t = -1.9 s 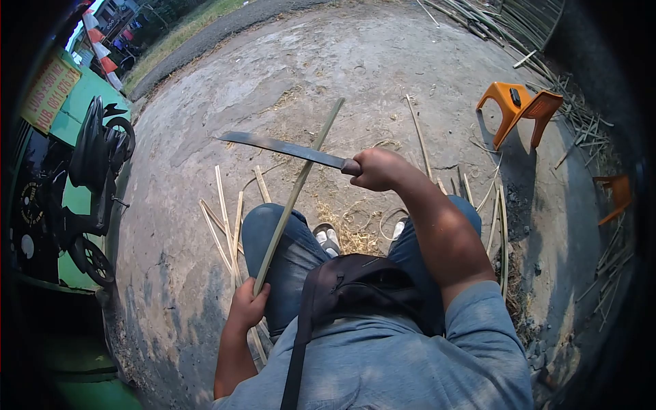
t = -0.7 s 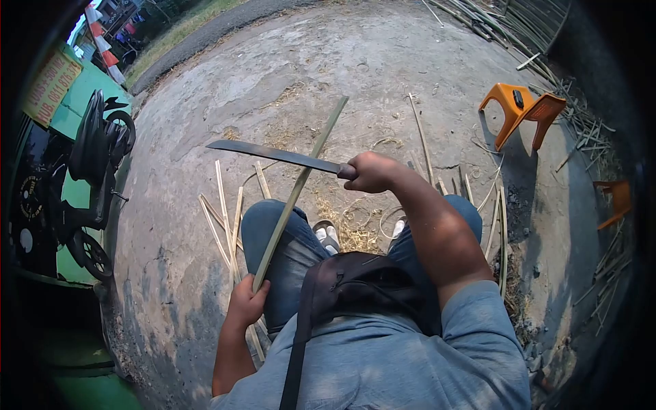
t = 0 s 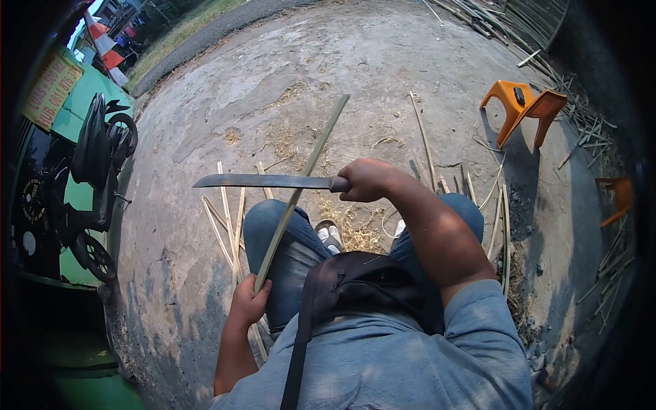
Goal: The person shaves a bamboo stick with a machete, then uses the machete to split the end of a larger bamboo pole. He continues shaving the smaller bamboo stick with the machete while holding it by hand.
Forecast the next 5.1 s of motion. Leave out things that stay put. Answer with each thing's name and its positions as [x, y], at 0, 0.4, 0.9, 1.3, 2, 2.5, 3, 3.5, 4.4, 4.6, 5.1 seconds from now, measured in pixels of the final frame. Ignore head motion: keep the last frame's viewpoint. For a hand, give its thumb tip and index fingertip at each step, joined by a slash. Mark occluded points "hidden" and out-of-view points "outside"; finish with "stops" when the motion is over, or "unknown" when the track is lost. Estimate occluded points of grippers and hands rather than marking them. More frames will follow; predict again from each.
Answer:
long steel machete: [277, 181] [280, 166] [281, 166] [280, 166] [287, 155] [295, 139] [291, 144] [274, 183] [284, 159] [299, 135] [282, 161]
right hand: [346, 198]/[344, 189] [348, 191]/[349, 182] [349, 192]/[349, 183] [348, 191]/[349, 183] [350, 186]/[351, 177] [355, 178]/[357, 169] [354, 179]/[355, 172] [345, 195]/[344, 187] [349, 186]/[352, 177] [355, 174]/[358, 165] [349, 188]/[349, 180]

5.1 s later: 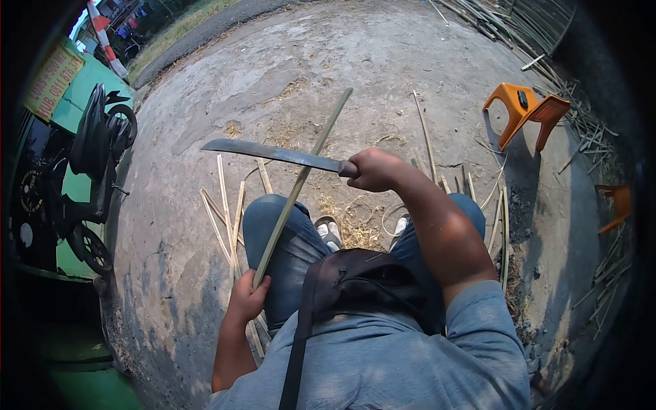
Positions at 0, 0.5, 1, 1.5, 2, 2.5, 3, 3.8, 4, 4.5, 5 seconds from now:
long steel machete: [285, 155] [285, 155] [285, 156] [283, 156] [283, 156] [279, 174] [278, 167] [272, 186] [286, 156] [275, 174] [295, 134]
right hand: [352, 185]/[352, 176] [350, 184]/[353, 175] [351, 182]/[355, 173] [350, 182]/[353, 175] [349, 181]/[354, 173] [348, 183]/[350, 176] [347, 188]/[346, 179] [349, 194]/[343, 188] [356, 179]/[356, 173] [351, 190]/[347, 183] [357, 171]/[362, 163]

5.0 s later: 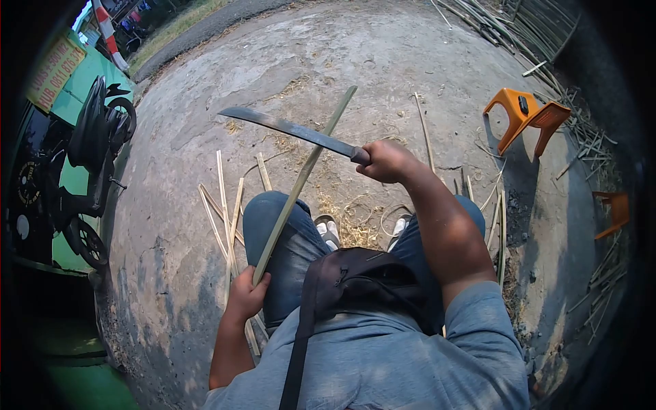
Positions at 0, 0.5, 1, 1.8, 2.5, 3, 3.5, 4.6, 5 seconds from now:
long steel machete: [299, 131] [286, 155] [293, 144] [289, 153] [288, 151] [287, 150] [284, 151] [310, 119] [273, 189]
right hand: [360, 171]/[364, 162] [353, 185]/[353, 176] [355, 180]/[357, 172] [356, 180]/[359, 171] [354, 181]/[357, 173] [353, 181]/[357, 173] [356, 175]/[356, 170] [366, 163]/[365, 158] [349, 191]/[345, 186]

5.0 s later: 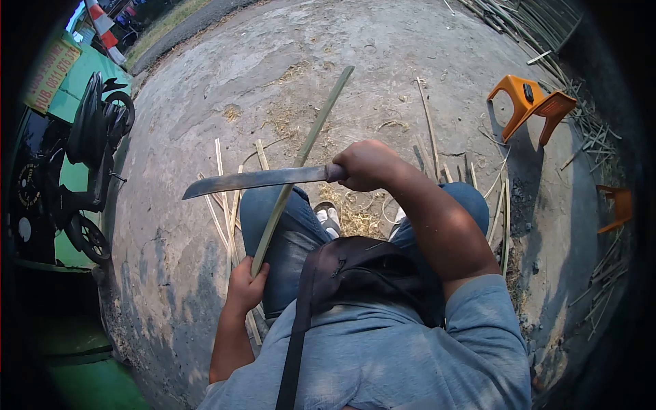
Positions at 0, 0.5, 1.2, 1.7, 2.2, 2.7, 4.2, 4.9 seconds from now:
long steel machete: [269, 177] [289, 122] [295, 119] [281, 143] [280, 145] [278, 144] [285, 143] [297, 115]
right hand: [349, 178]/[344, 173] [356, 161]/[356, 154] [361, 156]/[363, 149] [351, 170]/[351, 162] [353, 168]/[351, 161] [350, 169]/[353, 162] [355, 164]/[358, 156] [357, 155]/[359, 148]

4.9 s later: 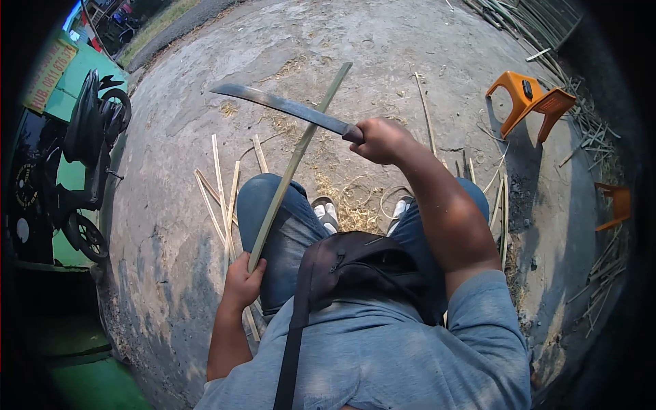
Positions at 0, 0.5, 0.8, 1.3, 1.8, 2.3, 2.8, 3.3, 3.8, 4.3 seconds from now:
long steel machete: [294, 109] [288, 115] [270, 158] [287, 119] [297, 102] [277, 135] [272, 150] [291, 108] [270, 155] [288, 120]
right hand: [355, 149]/[357, 143] [351, 153]/[353, 145] [347, 172]/[343, 167] [355, 156]/[354, 149] [359, 146]/[358, 142] [351, 159]/[351, 152] [347, 168]/[343, 163] [353, 152]/[359, 144] [346, 170]/[346, 162] [351, 160]/[353, 151]

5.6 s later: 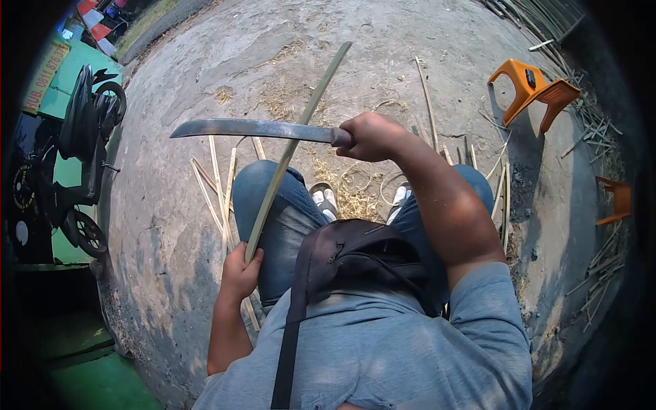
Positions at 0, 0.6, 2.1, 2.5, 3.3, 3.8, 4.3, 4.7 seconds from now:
long steel machete: [266, 128] [266, 128] [267, 141] [278, 117] [264, 156] [270, 136] [289, 96] [274, 128]
right hand: [342, 154]/[346, 143] [342, 154]/[344, 143] [343, 157]/[344, 150] [353, 146]/[350, 141] [346, 166]/[340, 156] [346, 162]/[346, 151] [353, 143]/[357, 133] [348, 154]/[350, 143]

